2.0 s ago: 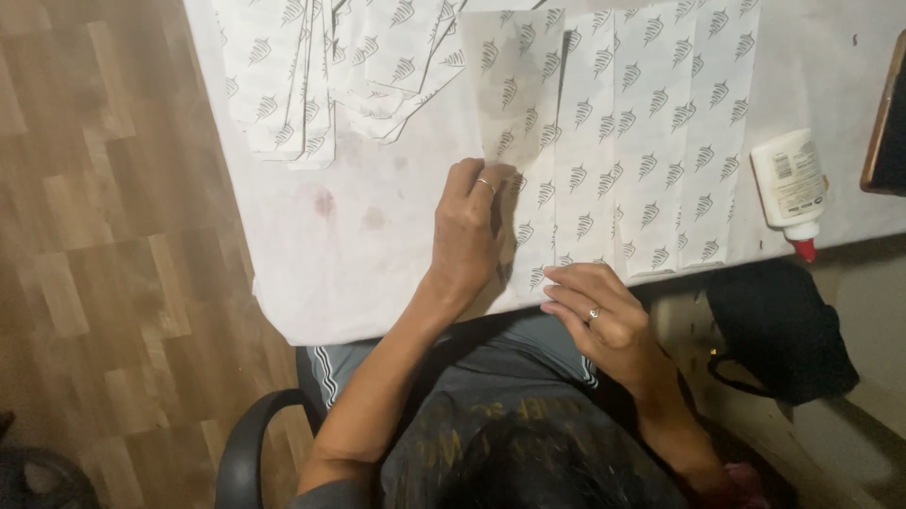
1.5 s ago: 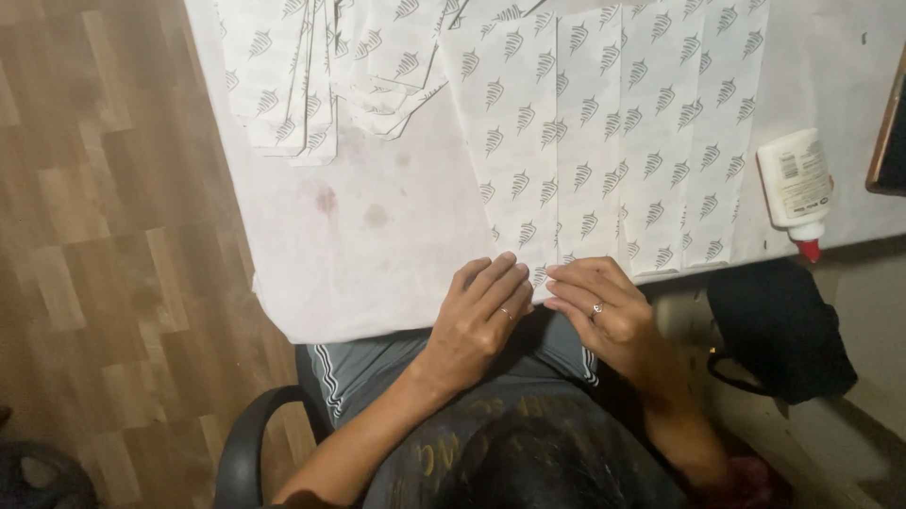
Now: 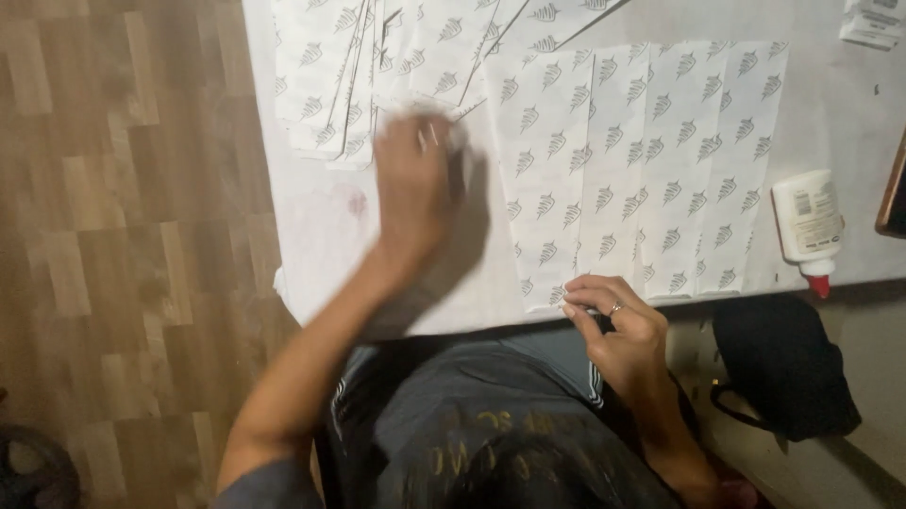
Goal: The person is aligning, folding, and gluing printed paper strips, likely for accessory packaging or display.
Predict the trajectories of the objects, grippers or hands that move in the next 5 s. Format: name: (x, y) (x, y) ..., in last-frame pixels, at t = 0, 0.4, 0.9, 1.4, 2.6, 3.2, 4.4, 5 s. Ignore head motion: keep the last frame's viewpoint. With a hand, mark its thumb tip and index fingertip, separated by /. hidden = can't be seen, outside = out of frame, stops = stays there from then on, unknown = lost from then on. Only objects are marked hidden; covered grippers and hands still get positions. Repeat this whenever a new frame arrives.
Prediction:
leaf-printed paper strip: hidden (440, 32) (436, 19) (460, 135) (473, 173) (477, 173) (477, 186) (477, 186)
leaf-printed paper strip: hidden hidden hidden hidden (321, 91) (321, 91) (323, 70) (389, 154)
left hand: (472, 157)/(462, 141) (459, 66)/(410, 48) (422, 46)/(422, 40) (474, 240)/(468, 223) (477, 319)/(475, 318) (477, 312)/(473, 319) (316, 49)/(280, 37) (378, 230)/(372, 217)
right hand: (566, 305)/(564, 305) (568, 304)/(566, 303) (567, 304)/(565, 301) (560, 303)/(561, 302) (493, 316)/(489, 317) (489, 310)/(499, 315) (505, 309)/(500, 313) (498, 311)/(490, 308)

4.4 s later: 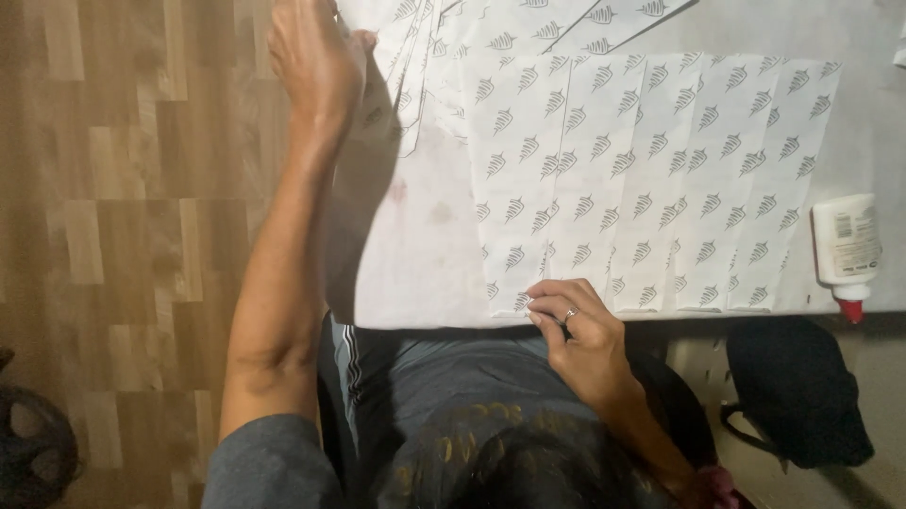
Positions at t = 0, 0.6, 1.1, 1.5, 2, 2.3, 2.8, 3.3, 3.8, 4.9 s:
leaf-printed paper strip: (371, 57) (435, 143) (432, 176) (440, 182) (444, 182) stops
leaf-printed paper strip: hidden (342, 100) (342, 100) (342, 100) (342, 100) (342, 100) (342, 100) (354, 56) (339, 65) (355, 194)
left hand: (365, 36)/(334, 20) (416, 219)/(412, 205) (436, 268)/(428, 251) (442, 278)/(430, 261) (438, 317)/(433, 318) (439, 311)/(433, 311) (349, 134)/(333, 122) (351, 52)/(338, 57) (315, 28)/(308, 30) (363, 268)/(356, 262)
right hand: (534, 307)/(529, 311) (527, 309)/(520, 305) (462, 328)/(463, 316) (451, 320)/(454, 320) (453, 313)/(457, 316) (453, 310)/(461, 315) (466, 310)/(462, 317) (468, 311)/(461, 311) (472, 310)/(457, 309) (385, 328)/(388, 320)

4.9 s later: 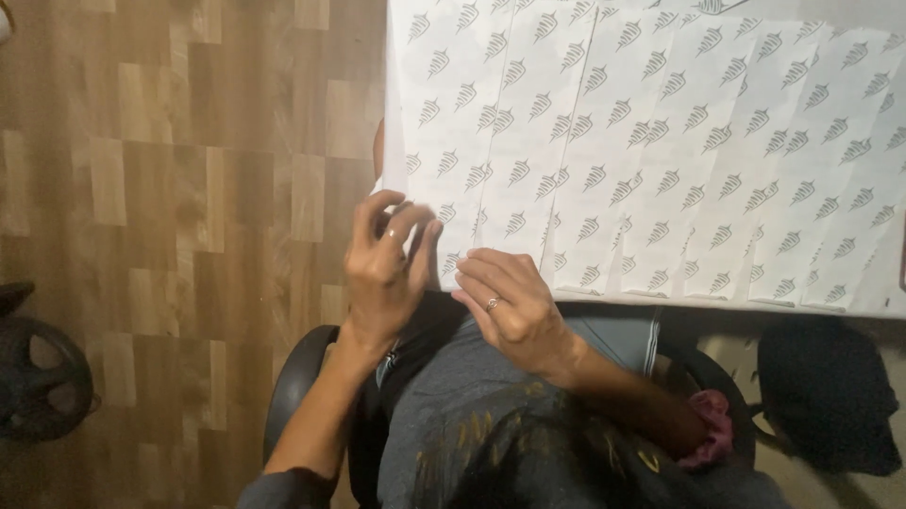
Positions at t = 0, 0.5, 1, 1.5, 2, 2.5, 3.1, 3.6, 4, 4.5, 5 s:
leaf-printed paper strip: (444, 141) (445, 139) (446, 135) (464, 125) stops
left hand: (435, 224)/(430, 217) (432, 282)/(434, 280) (441, 271)/(433, 266) (432, 278)/(452, 266) (848, 306)/(853, 293) (844, 286)/(827, 288) (827, 292)/(835, 289) (832, 292)/(834, 288) (848, 292)/(839, 292) (802, 287)/(831, 286) (778, 277)/(798, 284)
right hand: (451, 288)/(456, 281) (452, 280)/(455, 279) (456, 271)/(456, 274) (520, 268)/(508, 268) outside outside outside (905, 353)/outside outside (896, 351)/outside outside

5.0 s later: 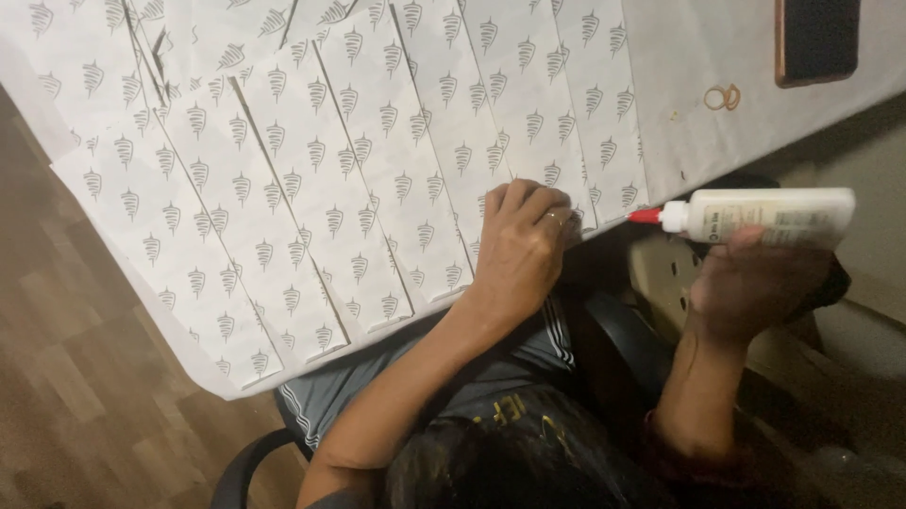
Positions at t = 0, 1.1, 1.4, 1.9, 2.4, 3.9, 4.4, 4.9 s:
white glue bottle with red tip: (759, 216) (654, 233) (694, 226) (631, 241) (592, 251) (469, 289) (520, 276) (560, 263)
left hand: (553, 218)/(568, 216) (538, 240)/(564, 219) (534, 237)/(563, 218) (501, 254)/(498, 252) (504, 271)/(499, 251) (440, 308)/(435, 281) (434, 285)/(435, 280) (386, 298)/(403, 291)
right hand: (762, 225)/(802, 234) (642, 246)/(693, 237) (691, 235)/(755, 220) (626, 255)/(675, 250) (570, 265)/(618, 247) (485, 302)/(519, 256) (519, 290)/(564, 254) (576, 258)/(599, 266)

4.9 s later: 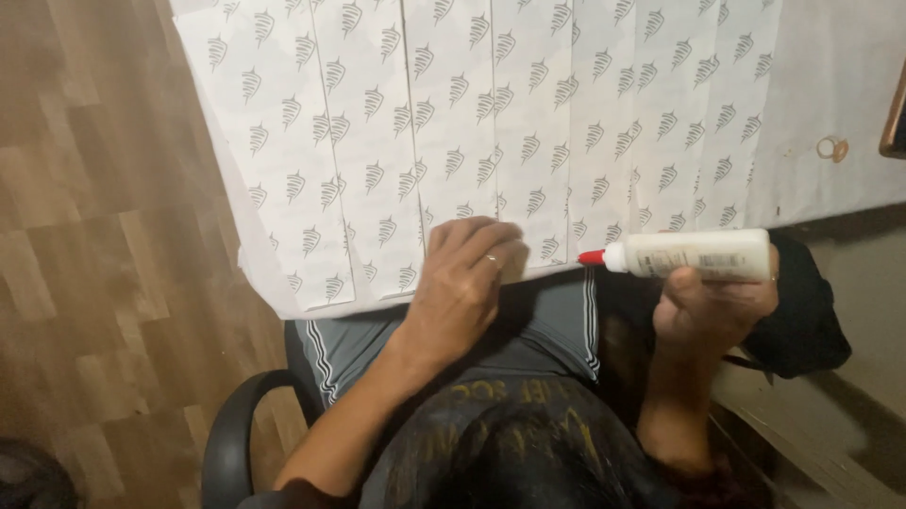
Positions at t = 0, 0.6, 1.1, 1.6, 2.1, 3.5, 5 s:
white glue bottle with red tip: (687, 256) (535, 268) (574, 269) (571, 266) (486, 280) (486, 275) (320, 303)
left hand: (494, 250)/(514, 247) (461, 292)/(466, 263) (462, 270)/(465, 259) (447, 268)/(465, 261) (392, 284)/(388, 279) (364, 281)/(380, 273) (297, 299)/(300, 288)
right hand: (680, 258)/(691, 273) (520, 292)/(550, 253) (566, 287)/(601, 252) (566, 285)/(595, 254) (477, 294)/(492, 258) (487, 287)/(513, 253) (340, 312)/(354, 272)

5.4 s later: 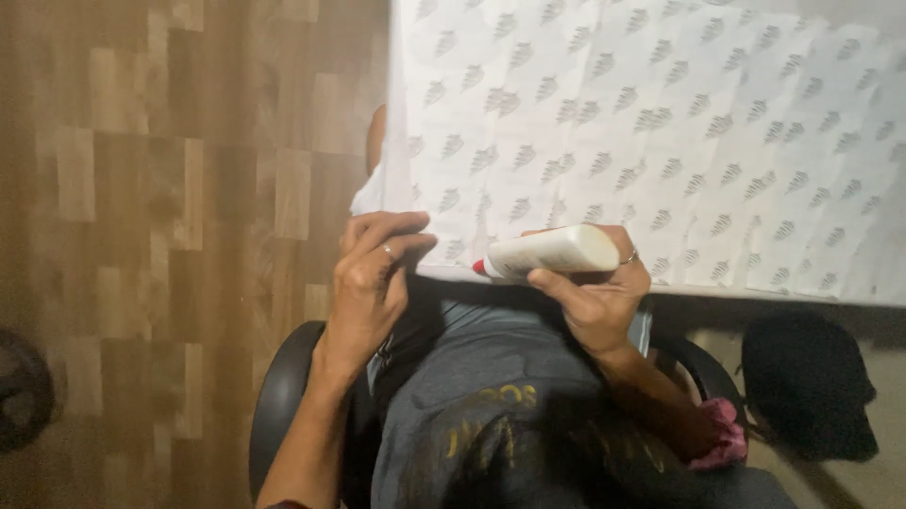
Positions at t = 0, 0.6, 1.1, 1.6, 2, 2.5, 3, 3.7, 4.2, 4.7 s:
white glue bottle with red tip: (552, 253) outside outside stops
left hand: (404, 244)/(434, 243) (702, 278)/(718, 264) (834, 297)/(857, 287) (813, 282)/(823, 275) (814, 291)/(811, 286) (805, 277)/(795, 276) (782, 276)/(806, 264) (757, 280)/(815, 261) (757, 285)/(773, 279) (761, 283)/(758, 280)
right hand: (541, 272)/(576, 241) outside (846, 301)/(856, 287) (837, 294)/(852, 287) (848, 290)/(851, 294) (842, 282)/(851, 289) (845, 271)/(871, 276) (824, 272)/(860, 275) (796, 289)/(811, 277) (793, 283)/(799, 278)

